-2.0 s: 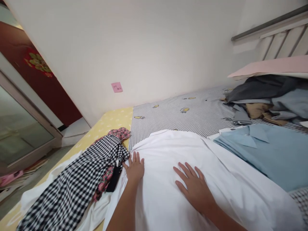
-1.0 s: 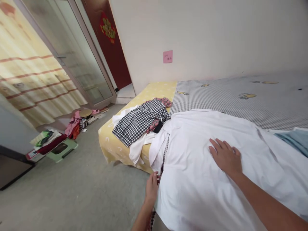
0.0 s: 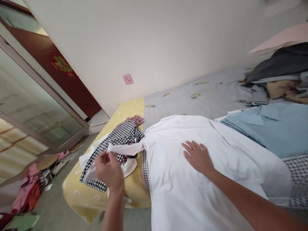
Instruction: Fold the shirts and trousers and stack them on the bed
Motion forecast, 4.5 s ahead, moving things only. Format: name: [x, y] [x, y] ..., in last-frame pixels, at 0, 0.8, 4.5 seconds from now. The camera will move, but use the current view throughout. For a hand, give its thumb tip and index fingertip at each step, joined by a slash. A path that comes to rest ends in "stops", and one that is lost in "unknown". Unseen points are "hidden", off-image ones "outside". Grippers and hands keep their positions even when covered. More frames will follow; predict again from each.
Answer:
white long-sleeved shirt: [197, 173] [202, 177] [213, 182]
left hand: [110, 151]/[107, 151] [193, 226]/[196, 206] outside

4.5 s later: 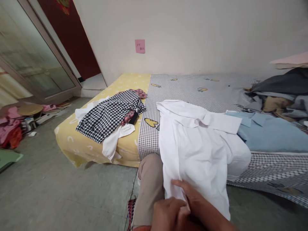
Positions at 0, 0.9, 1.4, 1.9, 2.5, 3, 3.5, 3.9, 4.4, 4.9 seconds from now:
white long-sleeved shirt: [197, 151] [194, 152] [192, 152] [192, 150] [198, 143] [197, 136] [190, 127] [188, 125] [190, 125] [193, 127]
left hand: [185, 208]/[184, 202] [169, 189]/[168, 193] unknown

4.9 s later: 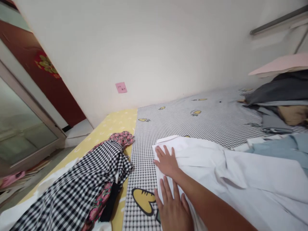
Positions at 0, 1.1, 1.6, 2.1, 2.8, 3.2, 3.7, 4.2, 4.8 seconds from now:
white long-sleeved shirt: [221, 189] [240, 215] [246, 222] [252, 230] [236, 229] [231, 220] [236, 223] [237, 218] [229, 214]
left hand: [184, 193]/[174, 179] [175, 189]/[172, 174] [178, 190]/[171, 175] [178, 190]/[172, 176] [179, 194]/[177, 190] [178, 194]/[175, 183] [178, 192]/[172, 179] [176, 191]/[171, 178] [176, 189]/[170, 173]
right hand: [155, 159]/[156, 149] [278, 160]/[290, 163] outside [304, 114]/outside [158, 144]/[163, 142] [197, 144]/[197, 144] [182, 145]/[183, 148] [169, 176]/[167, 164] [174, 182]/[171, 159]

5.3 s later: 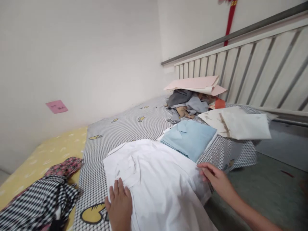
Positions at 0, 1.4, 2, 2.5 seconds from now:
white long-sleeved shirt: [156, 189] [152, 176] [151, 179] [166, 215]
left hand: [123, 189]/[119, 180] [122, 193]/[120, 182] [123, 192]/[120, 182] [126, 199]/[118, 187]
right hand: [201, 168]/[198, 167] [152, 134]/[152, 135] [148, 141]/[147, 133] [220, 229]/[217, 227]

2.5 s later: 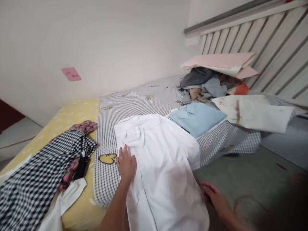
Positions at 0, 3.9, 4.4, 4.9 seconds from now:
white long-sleeved shirt: [161, 170] [145, 159] [149, 174] [154, 182]
left hand: [132, 155]/[125, 146] [65, 104]/[61, 103] [97, 134]/[96, 130] [104, 167]/[101, 163]

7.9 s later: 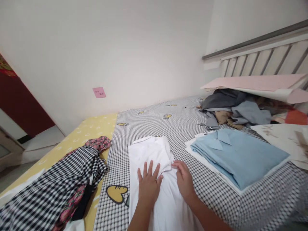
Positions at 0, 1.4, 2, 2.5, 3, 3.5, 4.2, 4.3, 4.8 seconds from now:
white long-sleeved shirt: [161, 186] outside outside outside outside outside outside outside outside
left hand: [161, 176]/[160, 164] outside outside outside outside outside outside outside outside
right hand: [179, 171]/[171, 167] outside outside outside outside outside outside outside outside

